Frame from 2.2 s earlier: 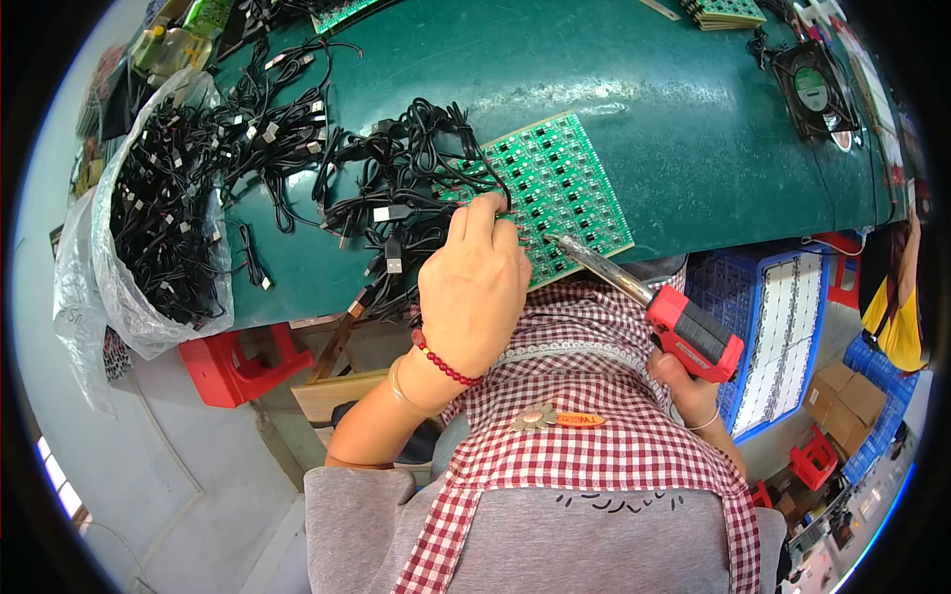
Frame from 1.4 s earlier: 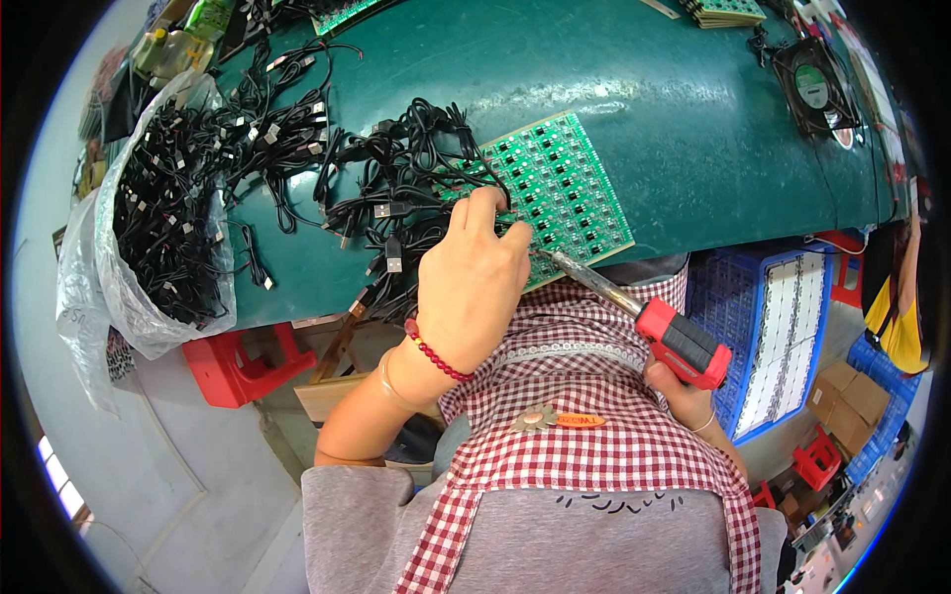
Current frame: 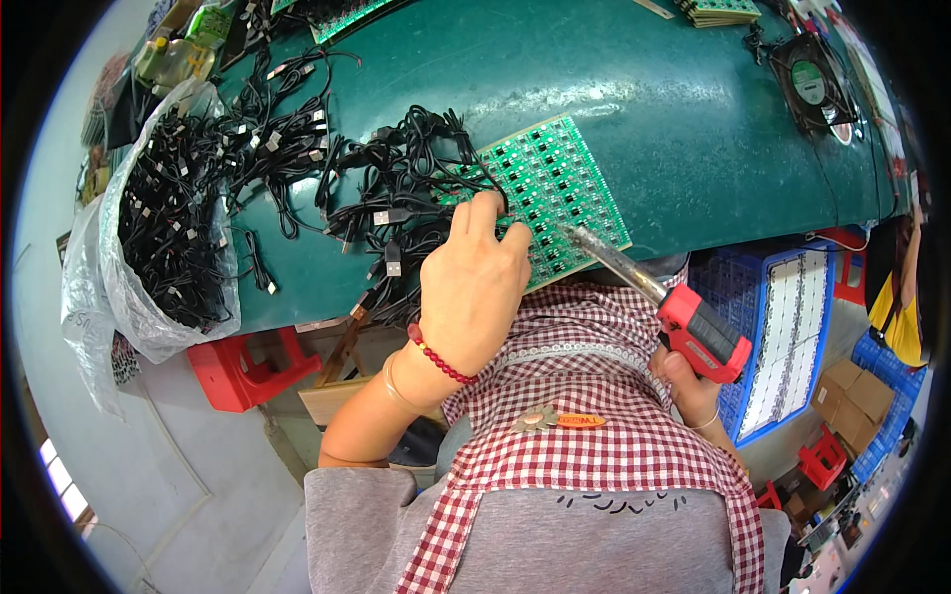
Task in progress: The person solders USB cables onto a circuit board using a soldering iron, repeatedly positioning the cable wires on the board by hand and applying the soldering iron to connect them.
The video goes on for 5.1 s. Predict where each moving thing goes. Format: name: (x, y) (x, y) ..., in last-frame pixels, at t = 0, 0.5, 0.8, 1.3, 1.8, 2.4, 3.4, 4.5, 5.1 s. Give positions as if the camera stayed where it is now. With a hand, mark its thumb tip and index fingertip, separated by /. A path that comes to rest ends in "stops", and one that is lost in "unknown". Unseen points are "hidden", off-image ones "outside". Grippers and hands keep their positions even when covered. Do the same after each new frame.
red soldering gun: (681, 309) (712, 278) (719, 281) (726, 266) (734, 252) (606, 217) (608, 213) (635, 225) (672, 311)
black coiled USB cable: (532, 249) (468, 310) (468, 310) (468, 310) (468, 310) hidden hidden hidden hidden
black coiled USB cable: hidden hidden hidden (280, 135) (353, 243) (446, 308) (449, 308) (468, 314) (521, 240)
left hand: (512, 254)/(513, 246) (440, 303)/(444, 284) (416, 257)/(437, 233) (344, 106)/(323, 113) (359, 164)/(348, 186) (566, 312)/(545, 324) (555, 320)/(548, 327) (562, 327)/(565, 322) (515, 262)/(507, 265)
right hand: (655, 365)/(658, 351) (694, 326)/(686, 296) (699, 331)/(692, 297) (703, 317)/(694, 281) (713, 308)/(703, 272) (580, 317)/(592, 261) (581, 315)/(586, 296) (582, 322)/(588, 298) (660, 367)/(660, 348)

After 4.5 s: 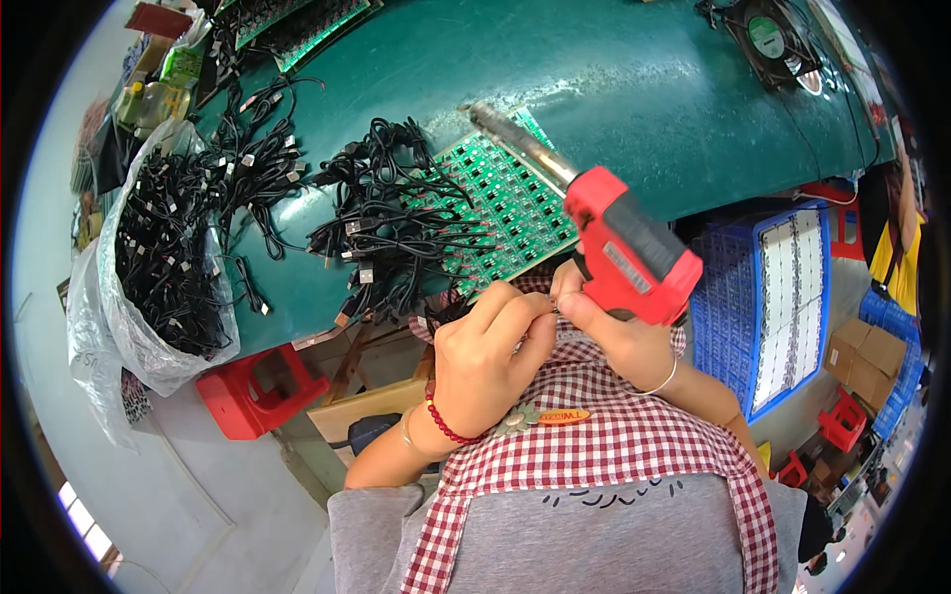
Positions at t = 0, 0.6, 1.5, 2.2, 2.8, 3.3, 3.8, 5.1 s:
red soldering gun: (599, 203) (655, 286) (640, 301) (657, 294) (658, 300) (647, 309) (645, 313) (684, 281)
black coiled USB cable: (444, 312) (491, 235) (499, 247) (498, 246) (502, 248) (506, 253) (507, 258) hidden
left hand: (540, 314)/(541, 308) (488, 257)/(480, 261) (488, 251)/(481, 254) (489, 247)/(479, 251) (493, 250)/(485, 249) (493, 254)/(484, 256) (493, 255)/(485, 254) (490, 260)/(480, 249)
right hand: (559, 307)/(561, 282) (650, 344)/(648, 325) (633, 353)/(637, 329) (650, 346)/(652, 315) (650, 353)/(652, 320) (646, 354)/(644, 335) (634, 367)/(638, 345) (670, 331)/(663, 301)

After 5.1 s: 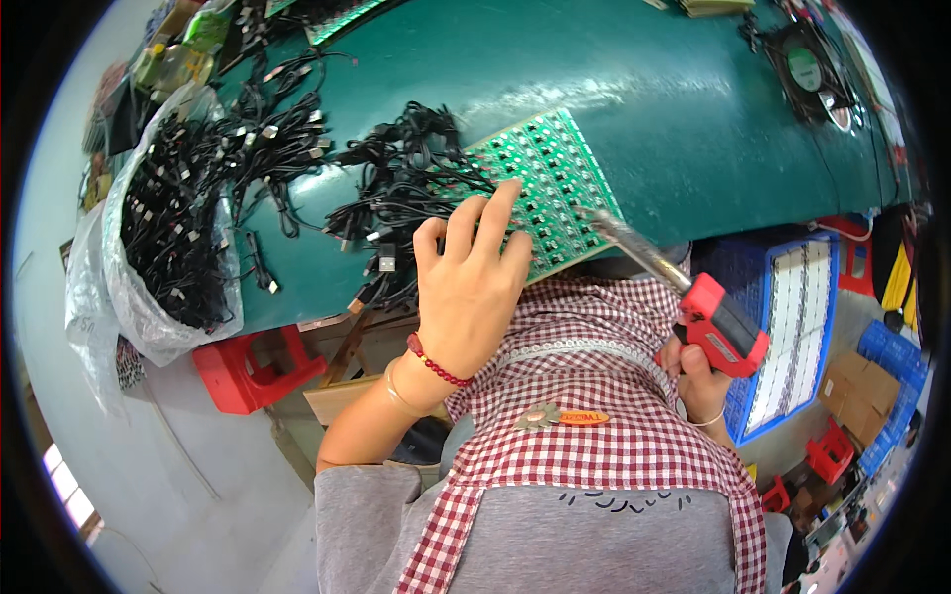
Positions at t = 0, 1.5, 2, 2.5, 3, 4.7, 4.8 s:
red soldering gun: (703, 300) (741, 254) (690, 240) (622, 236) (631, 213) (683, 299) (683, 304)
black coiled USB cable: hidden (329, 230) (348, 255) (472, 322) (473, 307) (436, 322) (435, 322)
left hand: (516, 259)/(508, 247) (308, 203)/(296, 182) (337, 244)/(339, 240) (552, 338)/(554, 338) (580, 308)/(576, 305) (520, 275)/(515, 280) (519, 276)/(514, 280)
right hand: (684, 349)/(680, 318) (733, 298)/(717, 272) (678, 291)/(672, 282) (604, 331)/(610, 268) (600, 305)/(619, 254) (670, 346)/(668, 335) (670, 352)/(669, 338)

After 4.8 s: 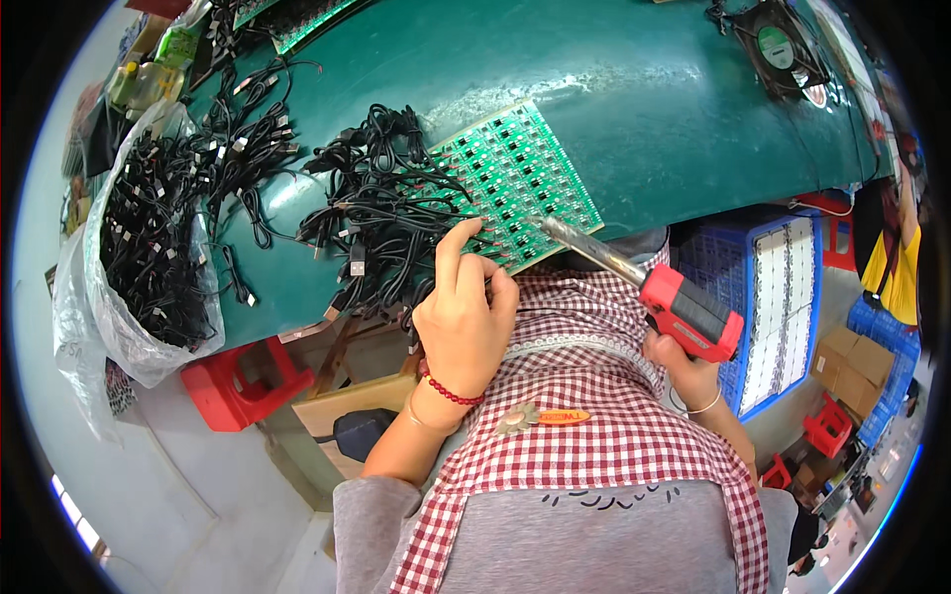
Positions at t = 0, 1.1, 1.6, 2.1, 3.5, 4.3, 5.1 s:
red soldering gun: (663, 290) (647, 315) stops
right hand: (653, 338)/(651, 325) (637, 364)/(640, 344) stops

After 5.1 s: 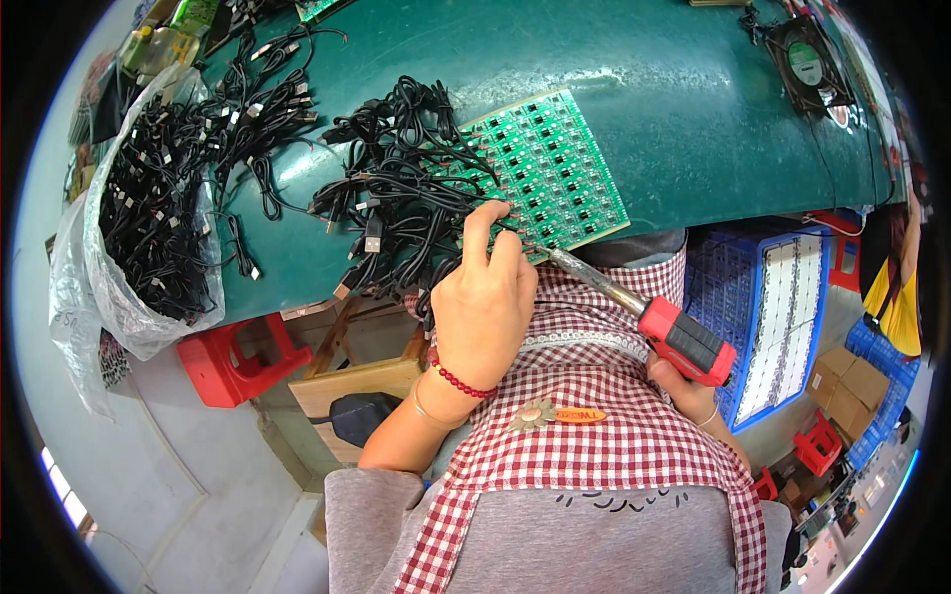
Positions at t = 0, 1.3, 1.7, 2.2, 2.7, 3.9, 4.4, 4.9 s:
red soldering gun: (660, 321) (692, 325) (696, 331) (748, 312) (878, 188) (632, 175) (620, 180) (692, 284)
black coiled USB cable: hidden (423, 307) (424, 309) (444, 295) (440, 308) (447, 290) (445, 293) (419, 287)
right hand: (646, 369)/(650, 349) (667, 372)/(665, 354) (671, 377)/(669, 355) (726, 355)/(714, 322) (866, 185)/(857, 189) (595, 287)/(609, 228) (590, 285)/(590, 265) (681, 338)/(672, 309)

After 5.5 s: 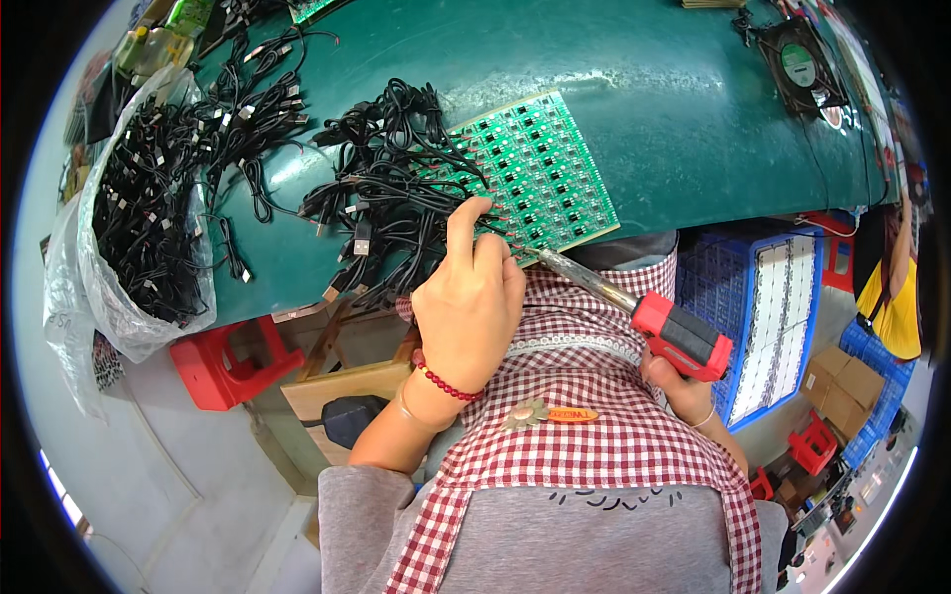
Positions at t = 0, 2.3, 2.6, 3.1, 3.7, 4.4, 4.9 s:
red soldering gun: (654, 316) (665, 316) (689, 314) (679, 312) (681, 312) (666, 325) (667, 329)
right hand: (642, 367)/(644, 350) (659, 369)/(661, 333) (672, 367)/(670, 344) (668, 366)/(667, 340) (668, 366)/(665, 338) (656, 375)/(654, 347) (647, 378)/(650, 359)

